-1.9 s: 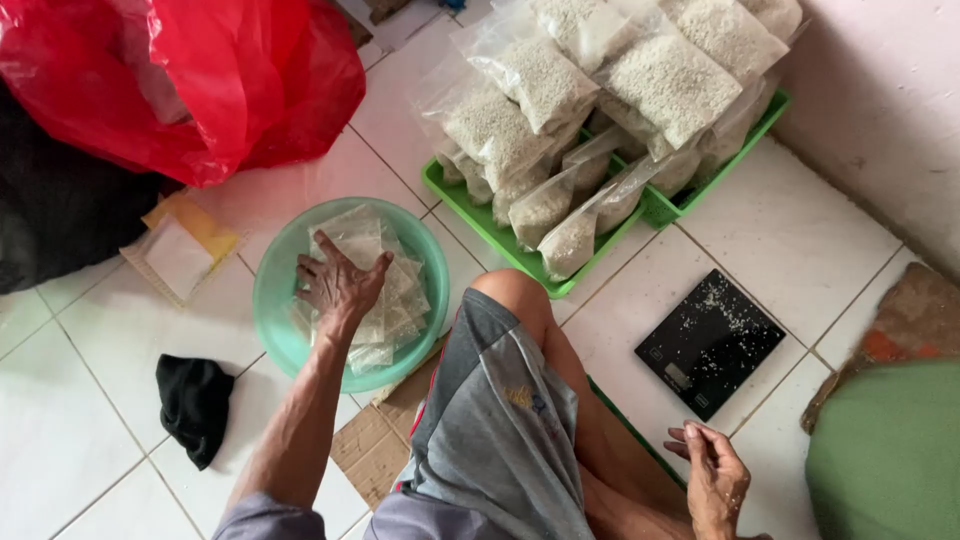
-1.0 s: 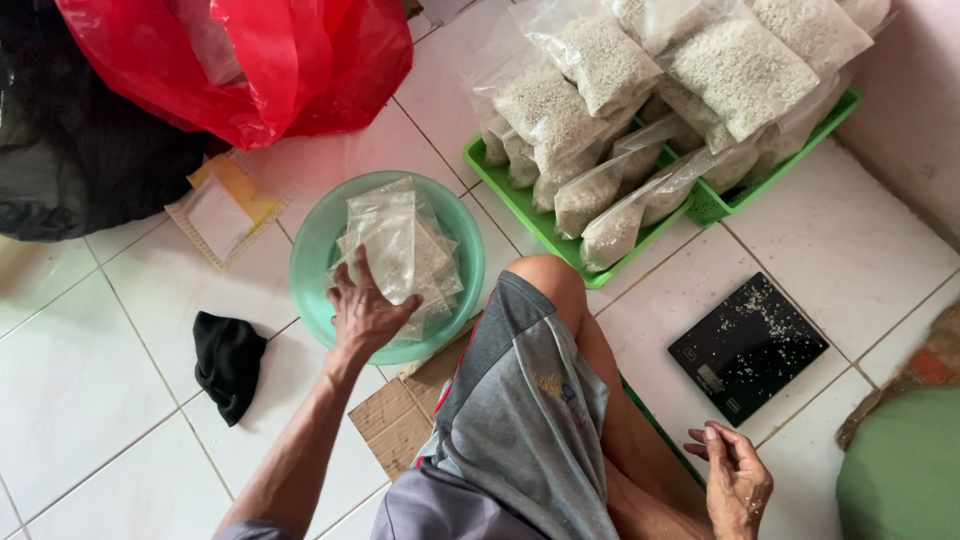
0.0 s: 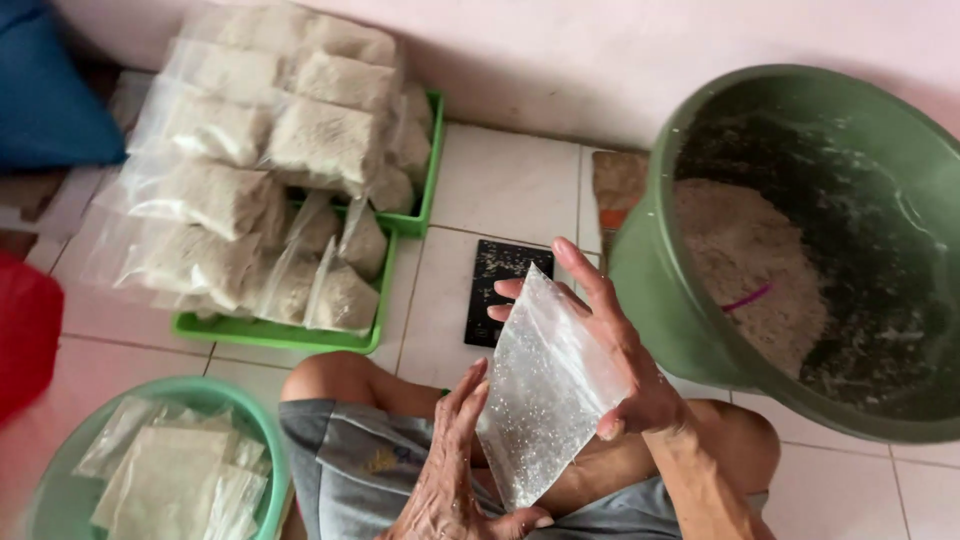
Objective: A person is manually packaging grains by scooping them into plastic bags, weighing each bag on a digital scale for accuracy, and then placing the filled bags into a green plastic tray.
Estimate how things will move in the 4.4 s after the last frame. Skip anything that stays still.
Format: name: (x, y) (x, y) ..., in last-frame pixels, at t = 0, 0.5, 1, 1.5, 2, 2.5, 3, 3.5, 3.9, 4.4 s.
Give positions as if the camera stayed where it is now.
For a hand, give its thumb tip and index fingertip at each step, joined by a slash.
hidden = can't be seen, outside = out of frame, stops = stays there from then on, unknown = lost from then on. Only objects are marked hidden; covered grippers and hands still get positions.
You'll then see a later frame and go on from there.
clear plastic zip pouch: (543, 382) (617, 378) (616, 329) (831, 168) (798, 169) (794, 162) (809, 172) (821, 207) (813, 217) (795, 205)
purple plastic scoop: (746, 300) (746, 300) (746, 300) (746, 300) (727, 314) (781, 305) (732, 299) (919, 248) (903, 196) (935, 154)
left hand: (552, 520)/(489, 383) (651, 454)/(591, 298) (672, 401)/(620, 260) (864, 217)/(844, 115) (858, 216)/(791, 123) (842, 206)/(795, 119) (827, 221)/(813, 123) (798, 250)/(824, 153) (793, 255)/(820, 162) (795, 243)/(792, 165)
right hand: (605, 439)/(553, 242) (610, 474)/(638, 276) (839, 415)/(802, 266) (760, 304)/(758, 277) (746, 310)/(744, 309) (812, 317)/(820, 313) (723, 301)/(725, 314) outside outside outside

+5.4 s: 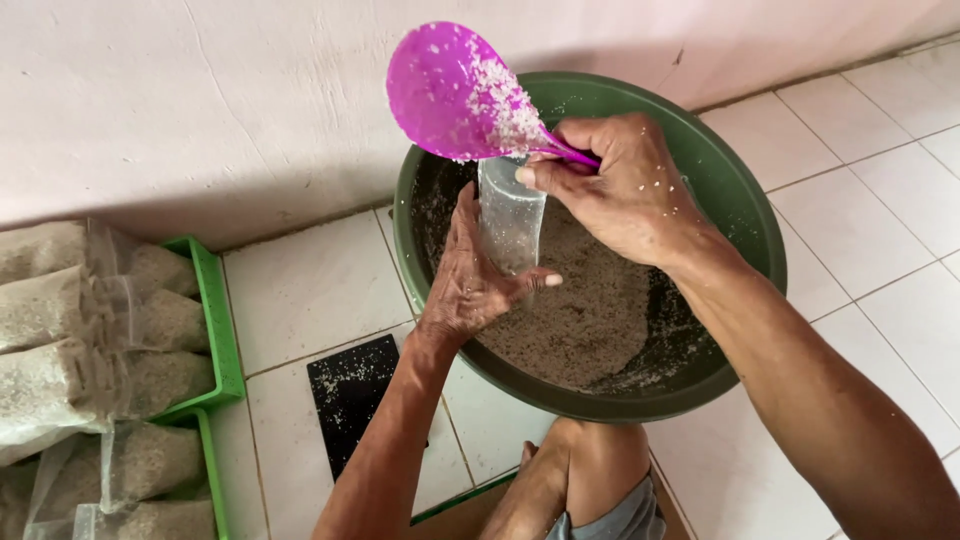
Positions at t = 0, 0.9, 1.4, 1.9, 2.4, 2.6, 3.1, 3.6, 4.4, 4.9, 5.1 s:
clear plastic zip pouch: (511, 218) (471, 165) (474, 154) (496, 158) (527, 172) (541, 182) (557, 196) (539, 187) stops
purple plastic scoop: (473, 102) (625, 67) (569, 220) (535, 264) (625, 211) (666, 140) (592, 176) (578, 132) (619, 299) (580, 327) (589, 307)
left hand: (568, 287)/(486, 177) (528, 204)/(451, 152) (534, 189)/(464, 159) (543, 208)/(465, 154) (564, 231)/(495, 169) (562, 248)/(507, 176) (570, 254)/(519, 182) (567, 253)/(518, 188) (564, 219)/(510, 178) (561, 222)/(507, 178) (560, 232)/(510, 174)
right hand: (544, 174)/(544, 180) (658, 123)/(646, 130) (606, 217)/(614, 218) (535, 261)/(546, 259) (681, 200)/(675, 207) (747, 123)/(744, 143) (655, 139)/(660, 152) (661, 135)/(637, 102) (637, 277)/(644, 277) (593, 335)/(591, 329) (618, 295)/(616, 299)

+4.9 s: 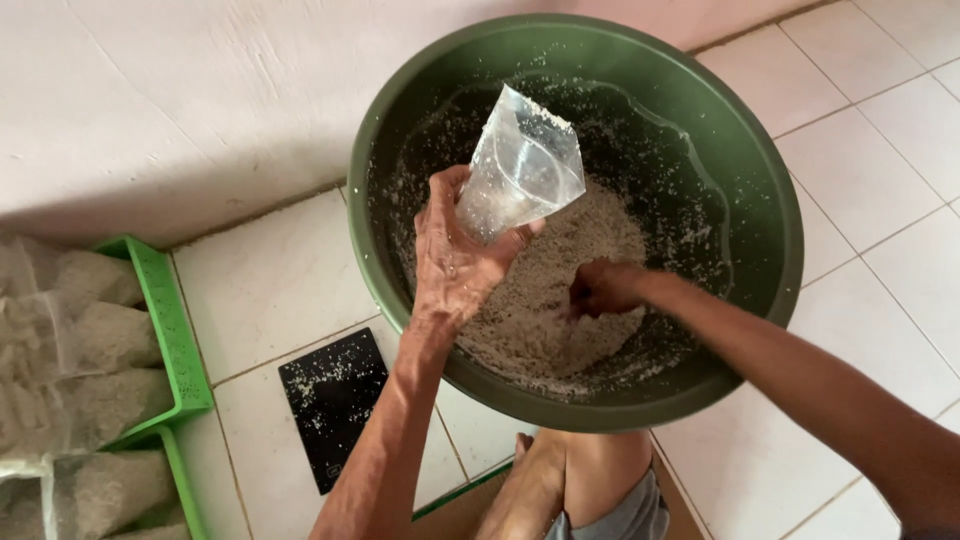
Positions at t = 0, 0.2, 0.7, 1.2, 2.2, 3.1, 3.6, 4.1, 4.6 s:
clear plastic zip pouch: (519, 168) (525, 172) (544, 183) (541, 195) (484, 162) (505, 161) (519, 174) (513, 169) (502, 178)
purple plastic scoop: (574, 315) (583, 295) (685, 110) (548, 175) (541, 258) (579, 233) (611, 88) (535, 135) (613, 145)
left hand: (549, 220)/(483, 168) (549, 231)/(487, 163) (559, 251)/(508, 164) (559, 248)/(510, 171) (539, 189)/(460, 134) (545, 203)/(469, 143) (550, 235)/(485, 159) (547, 225)/(482, 159) (536, 221)/(494, 157)
right hand: (589, 324)/(586, 317) (615, 282)/(612, 285) (804, 67)/(802, 101) (637, 128)/(629, 156) (575, 240)/(575, 230) (626, 229)/(614, 223) (702, 36)/(702, 56) (599, 105)/(610, 110) (690, 140)/(681, 146)

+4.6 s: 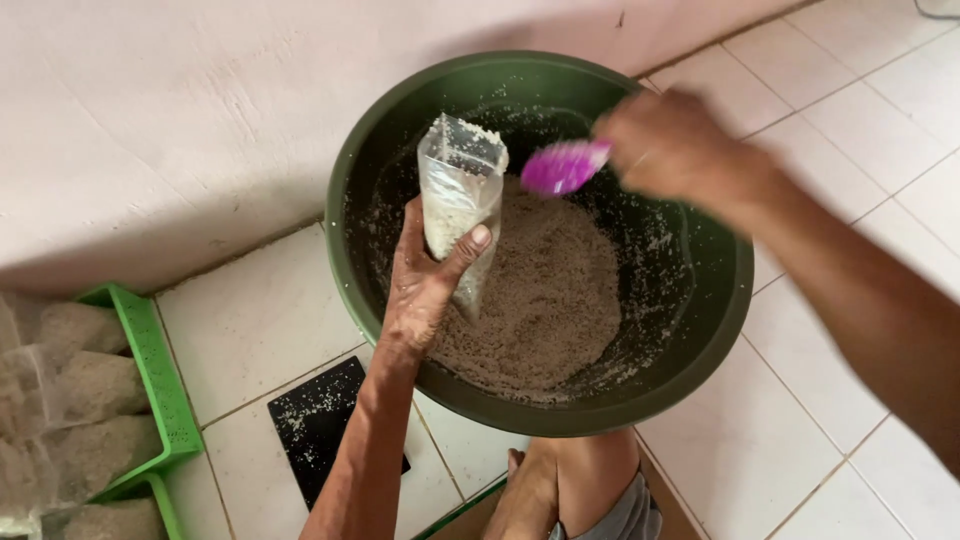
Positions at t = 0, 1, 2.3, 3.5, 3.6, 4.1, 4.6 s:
clear plastic zip pouch: (461, 202) (470, 189) (499, 227) (511, 223) (505, 222) (506, 219) (513, 196)
purple plastic scoop: (566, 165) (506, 291) (536, 289) stops
left hand: (493, 238)/(452, 184) (509, 219)/(458, 178) (538, 262)/(492, 228) (540, 264)/(496, 226) (535, 258)/(493, 223) (546, 286)/(488, 220) (543, 295)/(479, 215)
right hand: (632, 156)/(626, 161) (525, 273)/(527, 279) (564, 248)/(581, 242) (526, 209)/(524, 184) (520, 214)/(522, 201) (531, 182)/(541, 197) (547, 161)/(549, 166)

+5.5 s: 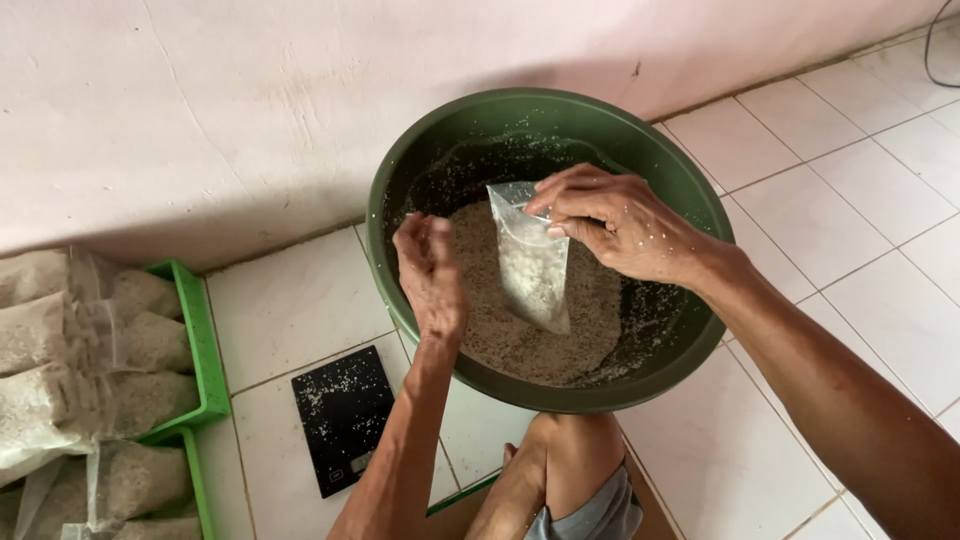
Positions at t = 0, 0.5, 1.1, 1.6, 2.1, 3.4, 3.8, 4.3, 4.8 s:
clear plastic zip pouch: (531, 258) (542, 282) (550, 286) (549, 286) (555, 249) (533, 247) (501, 232) (527, 251) (546, 253)
left hand: (441, 224)/(419, 216) (503, 234)/(497, 241) (537, 246)/(505, 223) (531, 240)/(528, 230) (596, 311)/(530, 226) (572, 327)/(518, 221) (558, 294)/(501, 238) (576, 313)/(506, 223) (572, 314)/(531, 245)
right hand: (559, 225)/(572, 235) (563, 264)/(570, 270) (577, 273)/(582, 276) (573, 269)/(585, 277) (584, 228)/(598, 240) (557, 214)/(558, 225) (602, 206)/(622, 134) (526, 304)/(520, 254) (544, 273)/(547, 257)

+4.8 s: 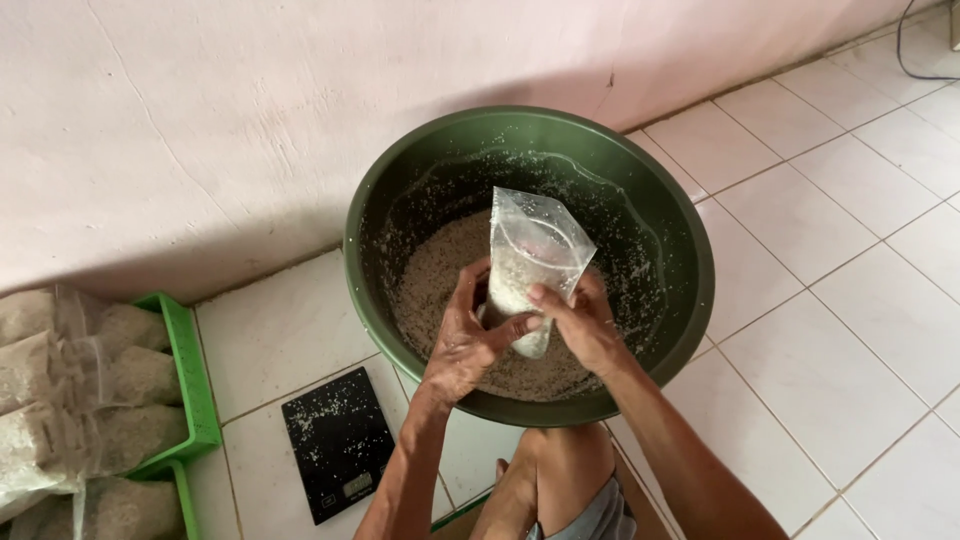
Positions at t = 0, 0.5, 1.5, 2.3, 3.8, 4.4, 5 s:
clear plastic zip pouch: (531, 267) (485, 243) (509, 241) (299, 394) (311, 422) stops
left hand: (556, 326)/(514, 260) (540, 300)/(490, 250) (509, 300)/(487, 272) (307, 460)/(282, 420) (230, 493)/(202, 484) (214, 520)/(211, 521) (214, 516)/(214, 516)
right hand: (529, 287)/(532, 271) (519, 297)/(511, 281) (503, 298)/(509, 258) (307, 458)/(315, 411) (394, 425)/(393, 393) (419, 417)/(423, 403) (401, 438)/(397, 428)

